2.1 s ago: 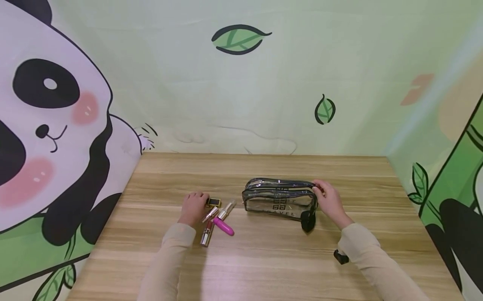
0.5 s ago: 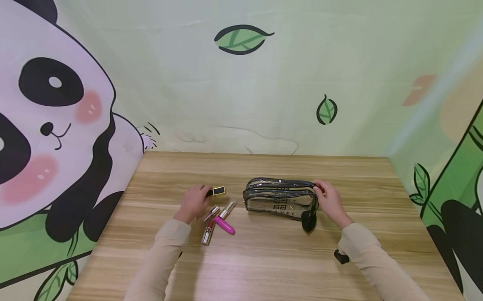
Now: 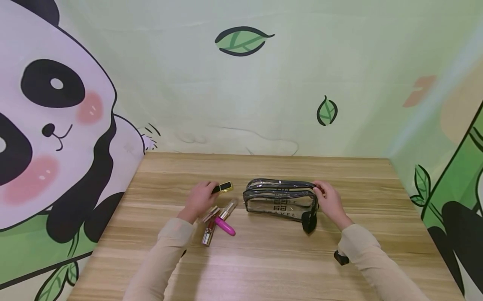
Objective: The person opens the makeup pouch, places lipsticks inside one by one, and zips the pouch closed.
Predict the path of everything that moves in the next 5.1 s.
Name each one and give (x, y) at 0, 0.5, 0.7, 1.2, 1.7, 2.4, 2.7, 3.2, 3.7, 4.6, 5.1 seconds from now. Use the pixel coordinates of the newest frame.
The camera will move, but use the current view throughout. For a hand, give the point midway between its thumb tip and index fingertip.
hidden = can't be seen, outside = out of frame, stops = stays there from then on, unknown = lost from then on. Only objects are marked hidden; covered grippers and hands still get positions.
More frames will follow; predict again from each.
black and gold square lipstick: (222, 187) (230, 183) (235, 181) (247, 181) (259, 185) (268, 188) (270, 189) (275, 191) (277, 191) (280, 193) (279, 195)
left hand: (218, 187) (227, 182) (231, 180) (241, 180) (251, 183) (259, 185) (260, 186) (264, 187) (265, 187) stops

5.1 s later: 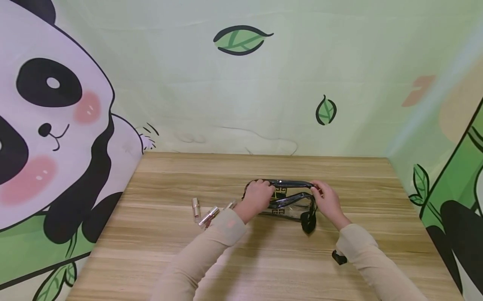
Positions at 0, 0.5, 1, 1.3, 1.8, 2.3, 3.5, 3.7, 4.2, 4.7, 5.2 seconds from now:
black and gold square lipstick: (278, 195) hidden hidden hidden hidden hidden (265, 207) stops
left hand: (266, 190) (265, 191) (265, 191) (265, 191) (266, 190) (262, 185) (236, 183) (231, 184) (221, 188) (212, 196) (204, 200)

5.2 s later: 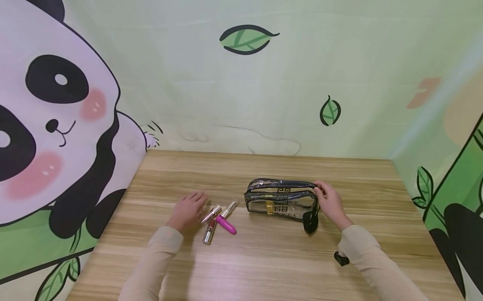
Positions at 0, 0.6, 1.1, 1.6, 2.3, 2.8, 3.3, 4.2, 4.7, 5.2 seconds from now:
silver and pale pink lipstick: (199, 205) (199, 205) (198, 208) (199, 208) (198, 203) (205, 196) (211, 193) (226, 183) (242, 184) (254, 186)
left hand: (207, 198) (200, 203) (194, 204) (193, 205) (194, 199) (200, 195) (205, 191) (218, 183) (232, 183) (244, 184)

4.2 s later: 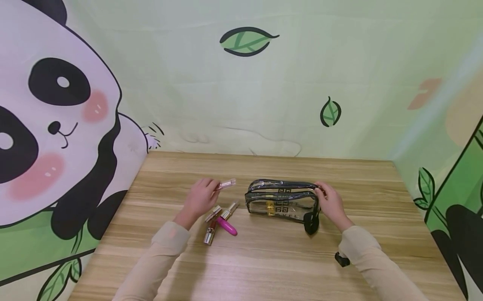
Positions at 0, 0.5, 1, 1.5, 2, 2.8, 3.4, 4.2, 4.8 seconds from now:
silver and pale pink lipstick: (226, 184) (242, 185) (254, 187) (265, 190) (273, 190) (281, 191) (281, 195) hidden hidden
left hand: (219, 184) (233, 184) (244, 185) (254, 186) (260, 185) (268, 188) (269, 189) stops

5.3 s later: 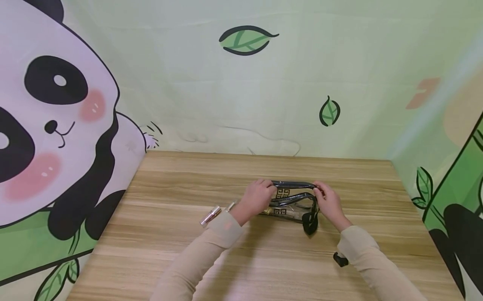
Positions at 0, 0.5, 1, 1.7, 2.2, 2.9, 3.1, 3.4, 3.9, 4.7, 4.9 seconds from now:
left hand: (267, 188) (265, 186) (257, 186) (237, 188) (224, 194) (213, 203) (212, 206) (209, 209) stops

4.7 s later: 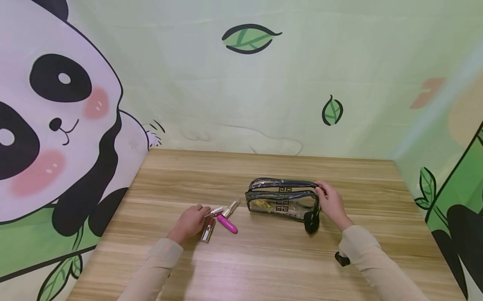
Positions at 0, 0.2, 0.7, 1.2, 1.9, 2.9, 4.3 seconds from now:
slim silver lipstick tube: (214, 212) (214, 212) (212, 209) (213, 202) (217, 191) (235, 184) (262, 187)
left hand: (208, 209) (208, 209) (207, 206) (209, 200) (212, 190) (227, 184) (252, 185)

